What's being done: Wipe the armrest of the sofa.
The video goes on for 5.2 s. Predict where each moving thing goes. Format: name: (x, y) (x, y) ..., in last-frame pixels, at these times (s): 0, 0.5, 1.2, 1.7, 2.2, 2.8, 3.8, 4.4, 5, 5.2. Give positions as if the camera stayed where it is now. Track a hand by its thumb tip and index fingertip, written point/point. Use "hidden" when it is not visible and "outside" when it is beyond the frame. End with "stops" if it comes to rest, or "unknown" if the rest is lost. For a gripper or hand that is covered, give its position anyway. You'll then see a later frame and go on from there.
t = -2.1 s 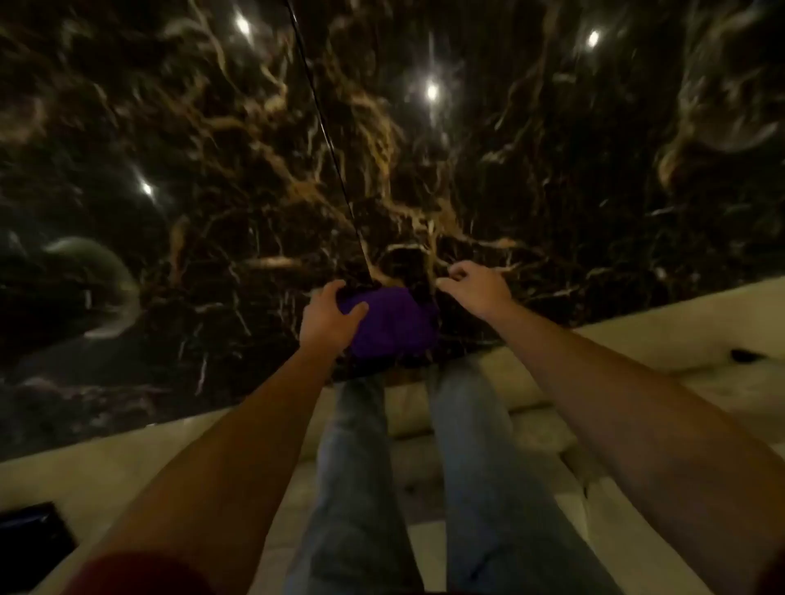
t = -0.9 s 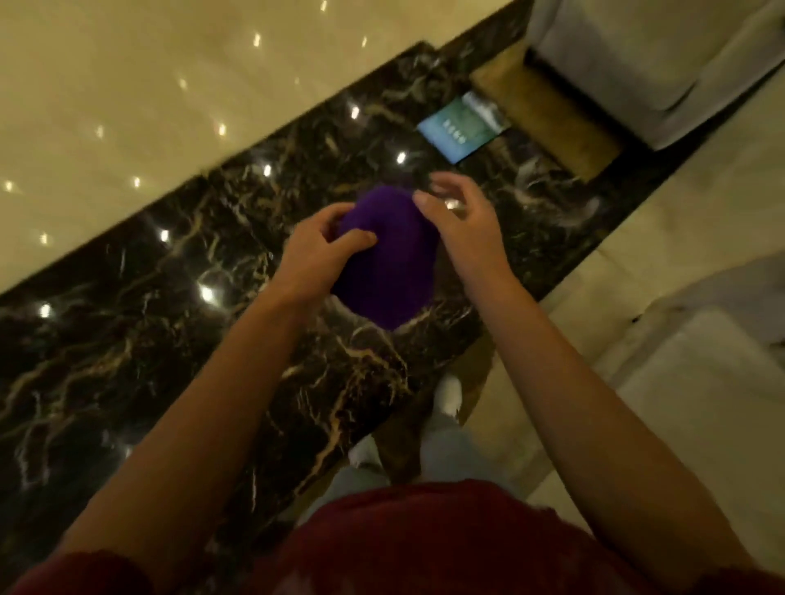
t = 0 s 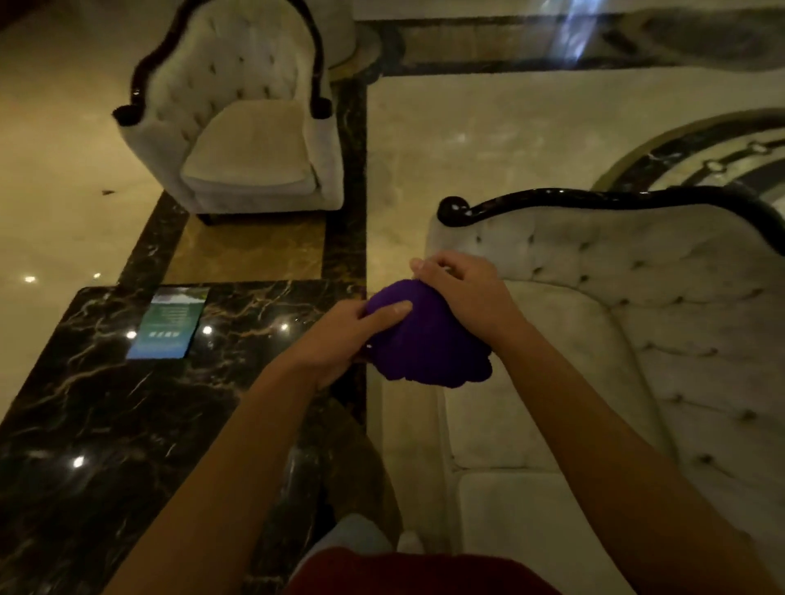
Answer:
purple cloth: (424, 335) (411, 174) (450, 166) (468, 176) (449, 198) (453, 191) (463, 201) (514, 186) (560, 181) (541, 186)
left hand: (413, 306)/(412, 312) (401, 170)/(397, 159) (420, 165)/(419, 151) (439, 206)/(428, 184) (443, 230)/(438, 214) (446, 223)/(439, 214) (445, 223)/(439, 212) (484, 202)/(479, 205) (501, 191)/(499, 202) (502, 189)/(497, 201)
right hand: (414, 256)/(410, 280) (457, 175)/(467, 170) (450, 144)/(459, 151) (463, 164)/(472, 163) (444, 195)/(448, 191) (449, 187)/(455, 182) (458, 206)/(457, 202) (505, 182)/(511, 188) (555, 179)/(556, 182) (531, 182)/(533, 186)

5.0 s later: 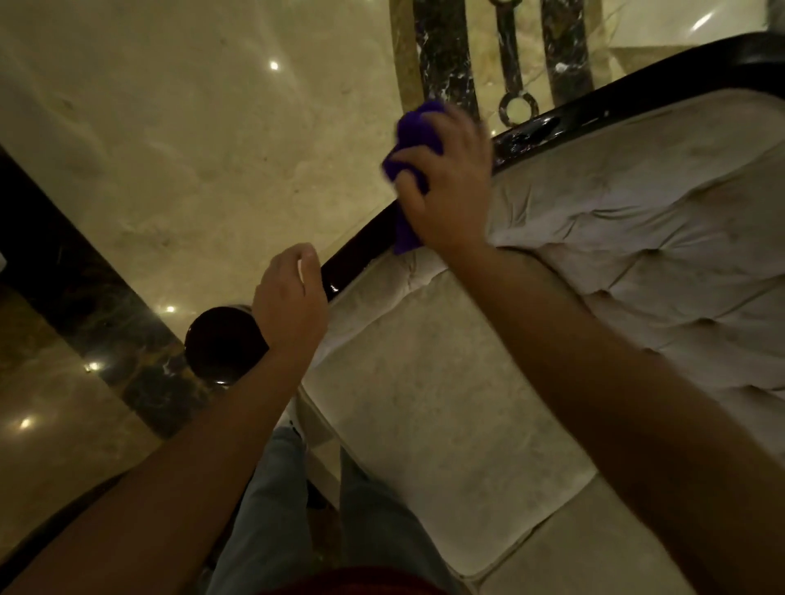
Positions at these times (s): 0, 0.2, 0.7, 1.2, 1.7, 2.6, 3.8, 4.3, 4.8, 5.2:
purple cloth: (418, 166) (384, 204) (607, 80) (464, 152) (541, 104) (783, 36) outside outside outside outside
left hand: (302, 254)/(310, 253) (301, 256)/(306, 254) (391, 181)/(386, 192) (401, 178)/(382, 192) (404, 182)/(393, 212) (612, 115)/(587, 96) (746, 69)/(744, 23) (719, 110)/(764, 41) (706, 113)/(764, 54) (714, 105)/(764, 56)
right hand: (406, 171)/(407, 162) (357, 208)/(365, 207) (584, 65)/(588, 74) (448, 144)/(450, 146) (526, 92)/(528, 100) outside outside outside outside outside

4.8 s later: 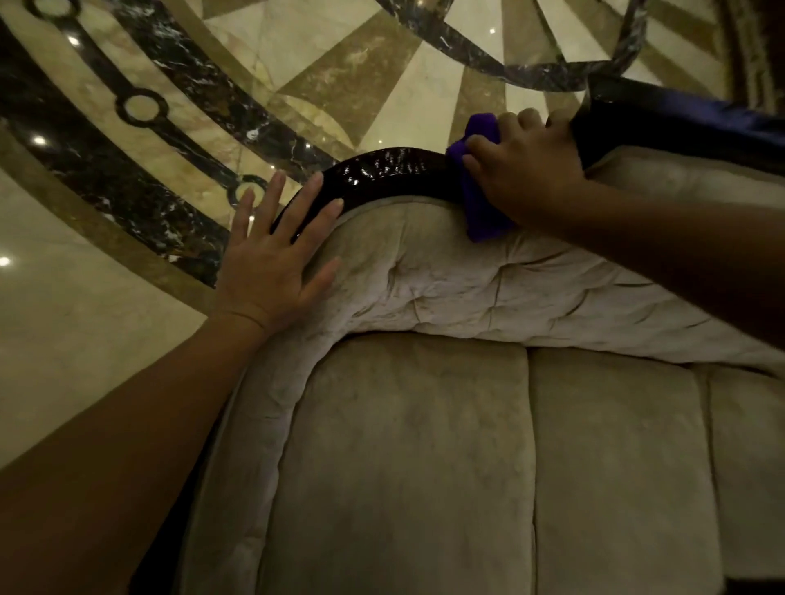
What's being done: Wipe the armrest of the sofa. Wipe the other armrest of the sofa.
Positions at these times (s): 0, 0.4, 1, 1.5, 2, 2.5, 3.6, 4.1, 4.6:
purple cloth: (486, 174) (413, 156) (435, 167) (488, 212) (566, 450) outside outside outside outside
left hand: (334, 252)/(328, 192) (331, 245)/(329, 192) (325, 243)/(328, 192) (317, 295)/(308, 239) (541, 477)/(466, 359) outside outside outside outside
right hand: (472, 149)/(491, 138) (408, 122)/(409, 123) (433, 133)/(443, 121) (483, 204)/(493, 173) (568, 402)/(557, 371) outside outside outside outside

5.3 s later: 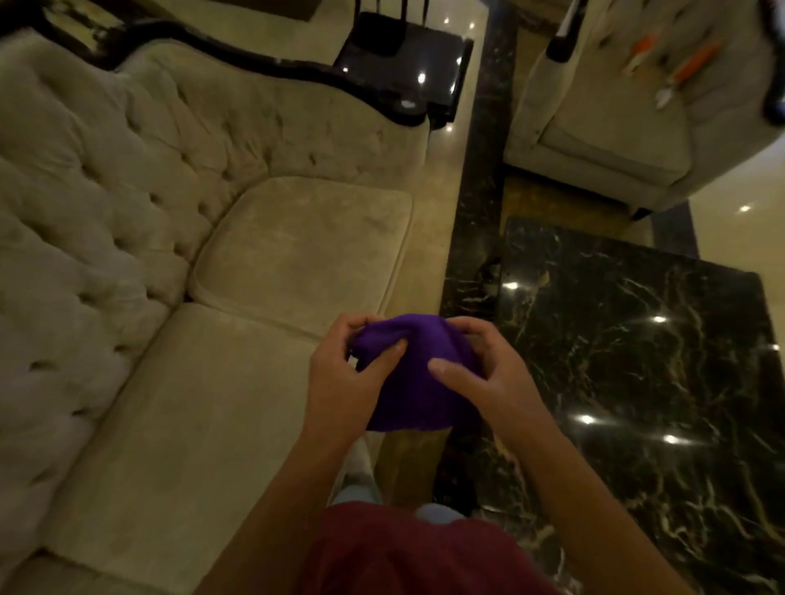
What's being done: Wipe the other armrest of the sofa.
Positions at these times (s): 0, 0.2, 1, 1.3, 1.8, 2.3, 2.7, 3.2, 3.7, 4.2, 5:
purple cloth: (415, 373) (420, 280) (470, 82) (420, 39) (410, 42) (405, 92) (394, 96) (410, 99) (380, 86) (339, 66) (254, 49)
left hand: (403, 343)/(386, 321) (404, 241)/(391, 222) (456, 66)/(454, 55) (410, 27)/(400, 30) (396, 19)/(378, 41) (374, 82)/(355, 69) (369, 86)/(353, 66) (349, 84)/(330, 73) (340, 77)/(317, 70) (326, 108)/(301, 105) (324, 109)/(301, 103)
right hand: (431, 363)/(444, 317) (424, 299)/(443, 250) (457, 63)/(442, 59) (421, 23)/(419, 5) (406, 42)/(403, 27) (403, 91)/(403, 87) (388, 96)/(385, 88) (407, 107)/(403, 93) (374, 90)/(374, 77) (335, 73)/(329, 56) (251, 53)/(241, 40)

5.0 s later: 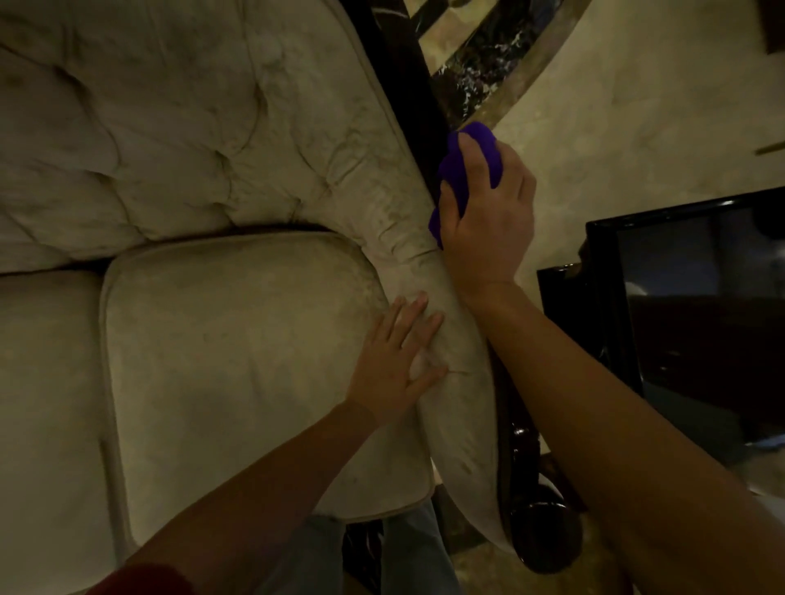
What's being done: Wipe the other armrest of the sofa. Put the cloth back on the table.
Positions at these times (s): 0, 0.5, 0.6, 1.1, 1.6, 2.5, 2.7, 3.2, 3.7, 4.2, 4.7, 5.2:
purple cloth: (467, 179) (452, 144) (447, 132) outside outside outside outside outside outside (469, 231) (183, 557) hidden
left hand: (445, 361)/(435, 309) (362, 136)/(327, 57) (367, 138)/(329, 61) (366, 133)/(331, 59) (256, 104)/(224, 22) outside outside outside outside (163, 138)/(116, 64) unknown
right hand: (450, 181)/(473, 136) (431, 156)/(460, 105) (426, 148)/(454, 93) outside outside outside outside outside outside (453, 236)/(492, 209) outside/(100, 435) outside

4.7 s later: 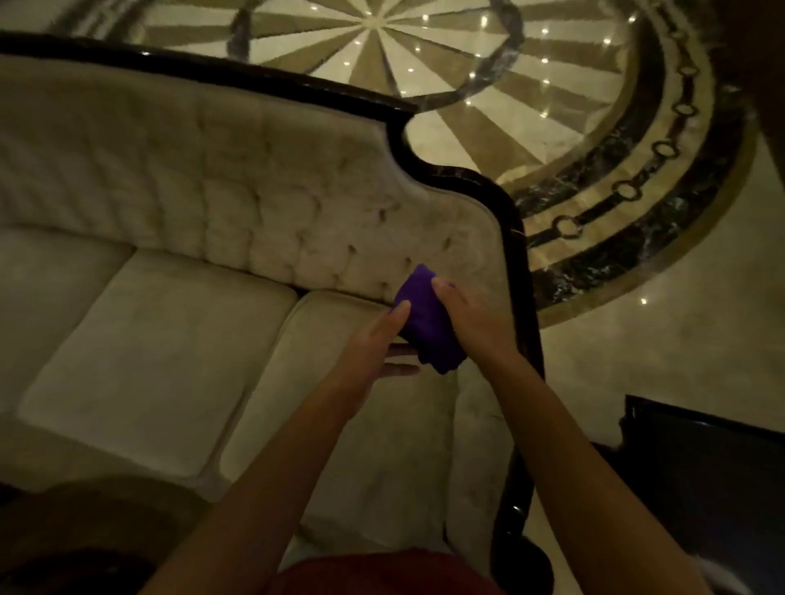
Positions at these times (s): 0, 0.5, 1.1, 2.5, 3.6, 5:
purple cloth: (429, 318) outside outside outside outside outside
left hand: (411, 305)/(422, 312) outside outside outside outside outside
right hand: (432, 277)/(424, 287) (146, 388)/(143, 394) outside outside outside outside

